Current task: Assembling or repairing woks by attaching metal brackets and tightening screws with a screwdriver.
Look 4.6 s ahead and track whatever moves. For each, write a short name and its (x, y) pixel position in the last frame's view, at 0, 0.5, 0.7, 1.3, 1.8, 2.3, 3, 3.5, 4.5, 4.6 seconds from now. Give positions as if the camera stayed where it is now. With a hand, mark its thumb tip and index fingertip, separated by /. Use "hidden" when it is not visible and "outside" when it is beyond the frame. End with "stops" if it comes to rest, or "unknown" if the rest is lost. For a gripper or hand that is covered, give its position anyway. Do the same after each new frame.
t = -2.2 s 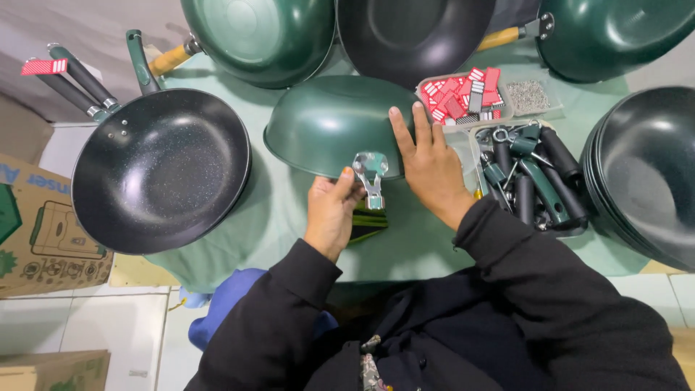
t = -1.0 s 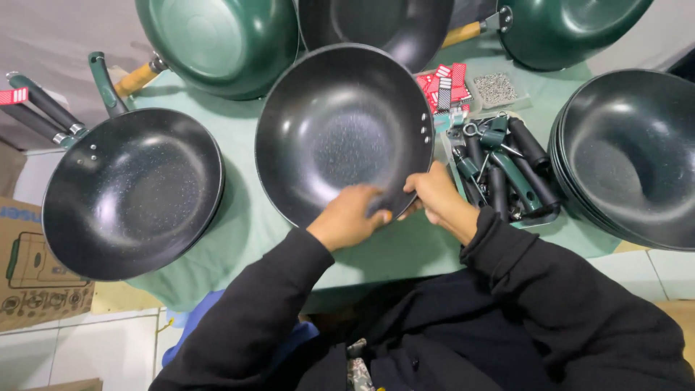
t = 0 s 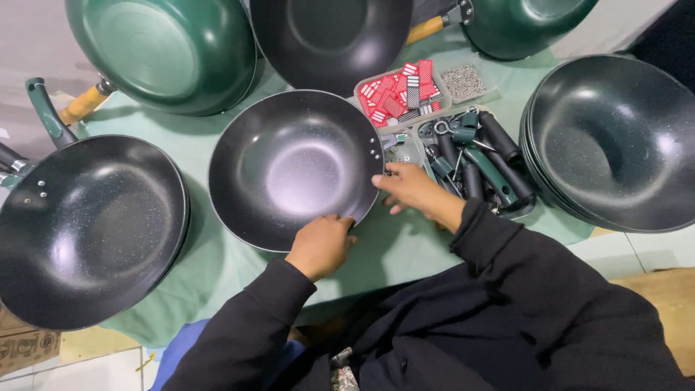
yellow-handled screwdriver: (431, 190) (431, 190) (439, 204) (434, 193) (429, 185) (410, 221) (318, 172) (298, 175) (322, 174) (322, 173)
left hand: (351, 239)/(347, 222) (431, 206)/(431, 195) (445, 204)/(446, 195) (462, 226)/(445, 199) (453, 222)/(437, 198) (416, 242)/(409, 225) (311, 180)/(313, 181) (287, 189)/(286, 175) (306, 190)/(309, 172) (308, 188)/(309, 170)
right hand: (374, 179)/(383, 171) (462, 161)/(458, 158) (465, 181)/(463, 181) (452, 206)/(453, 209) (450, 204)/(452, 207) (456, 187)/(443, 188) (424, 138)/(417, 134) (376, 145)/(374, 138) (381, 150)/(378, 146) (383, 148)/(379, 145)

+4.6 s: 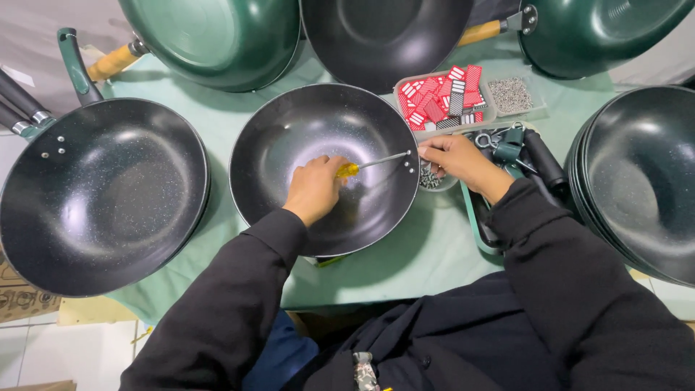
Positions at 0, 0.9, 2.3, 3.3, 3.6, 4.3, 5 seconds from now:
left hand: (342, 182)/(346, 165) (336, 181)/(344, 163) (333, 175)/(328, 159) stops

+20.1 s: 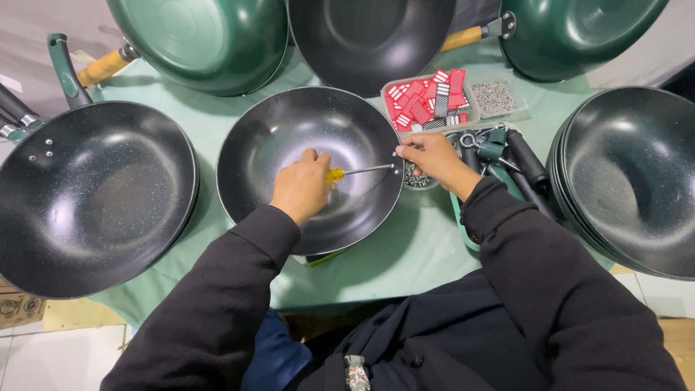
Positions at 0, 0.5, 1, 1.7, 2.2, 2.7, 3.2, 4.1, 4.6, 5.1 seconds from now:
left hand: (331, 187)/(322, 166) (325, 186)/(320, 166) (324, 186)/(321, 166) (328, 186)/(321, 168) (332, 185)/(321, 168) (334, 187)/(319, 174) (332, 187)/(320, 177) (327, 187)/(321, 173) (330, 190)/(317, 180) (332, 188)/(320, 173)

